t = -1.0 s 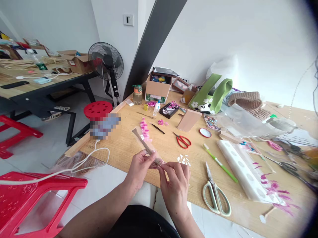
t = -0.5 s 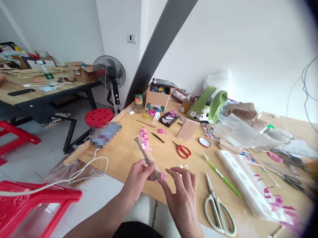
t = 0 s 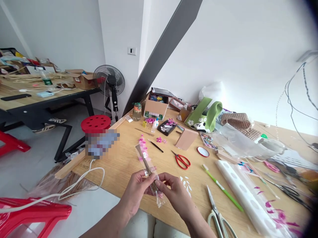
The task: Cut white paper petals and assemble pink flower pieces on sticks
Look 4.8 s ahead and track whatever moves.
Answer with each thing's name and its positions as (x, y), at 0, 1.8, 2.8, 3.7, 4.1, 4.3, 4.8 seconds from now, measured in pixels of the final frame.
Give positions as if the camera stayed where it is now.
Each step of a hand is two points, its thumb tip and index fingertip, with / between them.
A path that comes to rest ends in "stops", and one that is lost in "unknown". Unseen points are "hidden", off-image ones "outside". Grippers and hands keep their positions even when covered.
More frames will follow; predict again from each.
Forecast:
clear packet of thin sticks: (149, 173) (161, 160) stops
glass jar of tea: (137, 114) (138, 110) (168, 123) outside hidden hidden hidden
orange and green jar lid with loop: (137, 106) (138, 105) (169, 113) outside hidden hidden hidden
left hand: (157, 173)/(157, 169) (139, 110)/(135, 109) (174, 128)/(163, 118) outside unknown

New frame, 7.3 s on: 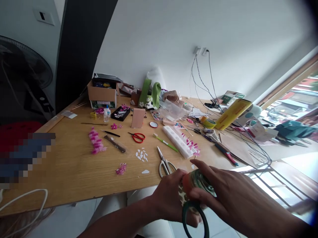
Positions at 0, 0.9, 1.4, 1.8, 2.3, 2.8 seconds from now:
glass jar of tea: (185, 193) (185, 191) (184, 189) (183, 188) stops
orange and green jar lid with loop: (199, 184) (197, 181) (194, 178) (191, 176) (193, 175) (205, 172)
left hand: (204, 228)/(193, 190) (192, 205)/(188, 177) (189, 198)/(189, 180) unknown
right hand: (194, 194)/(190, 170) (203, 206)/(181, 161) (190, 189)/(179, 155) (201, 213)/(177, 161) (192, 185)/(180, 154) (218, 191)/(194, 163)

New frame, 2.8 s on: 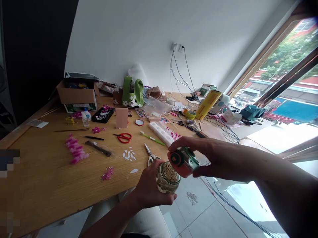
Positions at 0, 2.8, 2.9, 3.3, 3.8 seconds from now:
glass jar of tea: (167, 178) hidden hidden (107, 196) (111, 187)
orange and green jar lid with loop: (183, 161) (176, 156) (171, 152) (164, 144) (164, 147)
right hand: (194, 176)/(173, 154) (180, 159)/(175, 150) (173, 155)/(170, 145) (159, 148)/(168, 139) (160, 149)/(168, 141)

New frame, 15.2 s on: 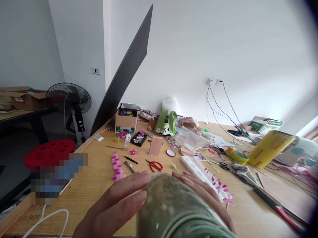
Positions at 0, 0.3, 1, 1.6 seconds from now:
glass jar of tea: (179, 210) (164, 212) (171, 217) (185, 221)
left hand: (116, 216)/(128, 190) outside/(142, 193) (167, 235)/(160, 191) (180, 234)/(175, 192)

